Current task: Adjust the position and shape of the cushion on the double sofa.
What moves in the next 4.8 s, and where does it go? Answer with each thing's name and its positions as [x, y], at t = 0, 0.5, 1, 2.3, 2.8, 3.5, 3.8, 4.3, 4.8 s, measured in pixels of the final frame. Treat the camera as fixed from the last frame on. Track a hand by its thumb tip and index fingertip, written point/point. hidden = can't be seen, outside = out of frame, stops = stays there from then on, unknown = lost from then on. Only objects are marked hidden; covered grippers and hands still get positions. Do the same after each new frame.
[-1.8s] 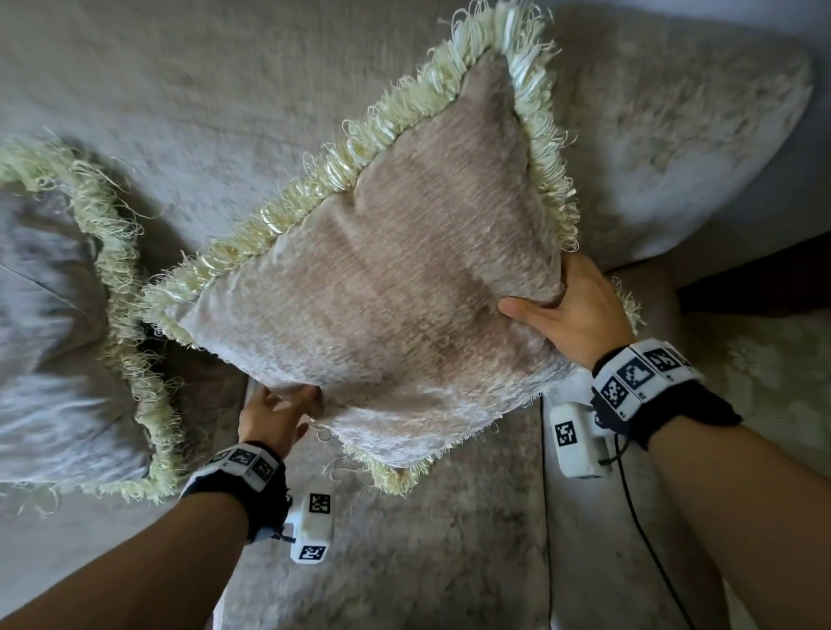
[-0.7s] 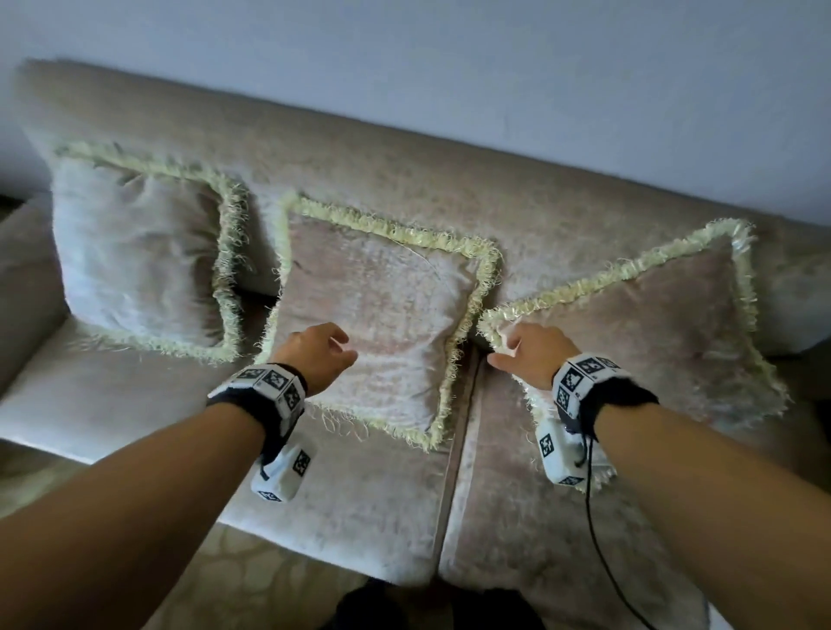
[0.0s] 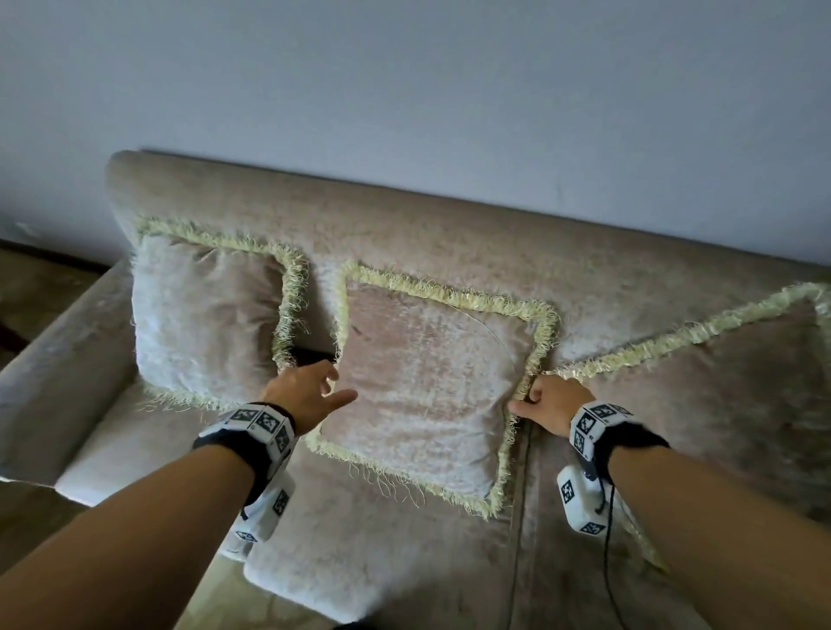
mottled pinkish fringed cushion: [432, 383] [432, 383] [424, 379] [414, 332] [414, 333] [420, 340] stops
left hand: [354, 390]/[336, 381] [369, 366]/[355, 359] [373, 375]/[341, 349] [365, 392]/[333, 402] [385, 393]/[364, 417] [359, 362]/[348, 369] [363, 335]/[356, 333] [301, 353]/[296, 347] [80, 398]/[78, 388]
right hand: [509, 403]/[537, 411] [472, 384]/[499, 395] [469, 390]/[510, 401] [458, 327]/[473, 320] [459, 330]/[483, 323] [455, 329]/[487, 323] [454, 349]/[485, 345] [402, 375]/[440, 366] [229, 379]/[276, 378]

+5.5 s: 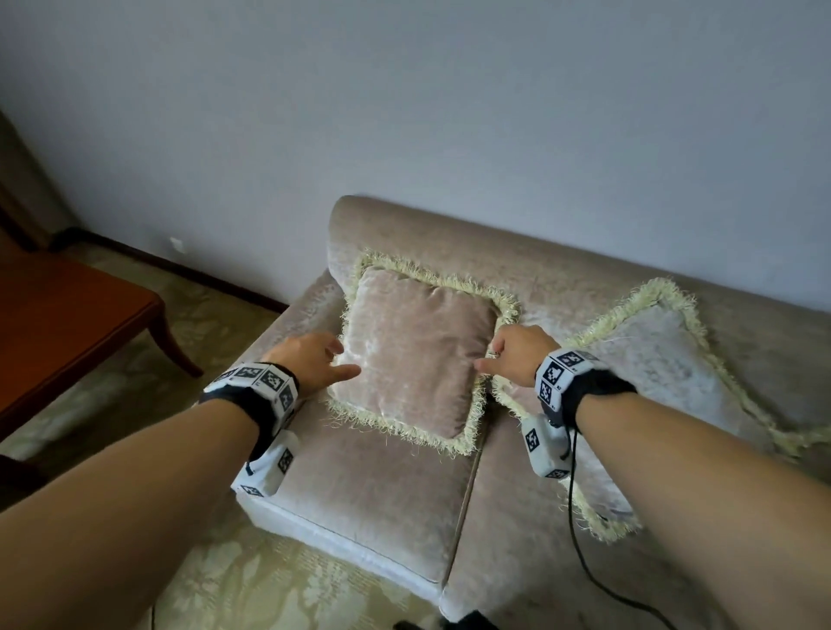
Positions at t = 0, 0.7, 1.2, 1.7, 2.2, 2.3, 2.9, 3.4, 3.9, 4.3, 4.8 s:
wrinkled beige shaggy-fringed cushion: [415, 351] [415, 351] [415, 351] [410, 342] [411, 343] [410, 341] [411, 304] [412, 310] [420, 311] stops
left hand: [361, 368]/[341, 355] [371, 301]/[355, 297] [382, 313]/[366, 306] [378, 331]/[351, 313] [379, 335]/[357, 329] [378, 332]/[355, 328] [385, 335]/[362, 347] [379, 349]/[361, 359] [376, 295]/[373, 293] [357, 270]/[355, 263] [133, 293]/[126, 287]
right hand: [474, 363]/[508, 369] [452, 313]/[468, 313] [465, 325]/[493, 346] [453, 342]/[491, 356] [443, 332]/[461, 355] [443, 330]/[461, 359] [438, 291]/[453, 284] [437, 304]/[463, 288] [448, 297]/[475, 287] [414, 291]/[443, 290] [239, 286]/[262, 275]

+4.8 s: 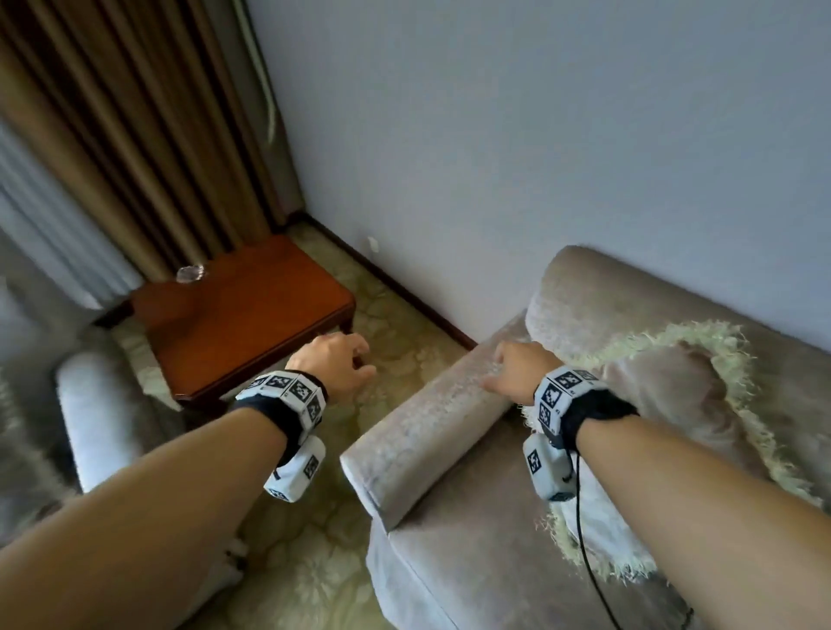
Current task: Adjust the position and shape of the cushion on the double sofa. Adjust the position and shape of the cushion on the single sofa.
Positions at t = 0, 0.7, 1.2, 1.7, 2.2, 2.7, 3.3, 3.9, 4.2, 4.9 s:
gray velvet fringed cushion: [19, 461] [19, 461] [19, 461] [19, 461] [19, 461] [19, 461] outside outside outside outside
left hand: [376, 366]/[368, 351] outside outside outside outside outside outside outside outside outside
right hand: [478, 382]/[500, 368] [3, 407]/[40, 373] outside outside outside outside outside/[10, 426] outside outside outside

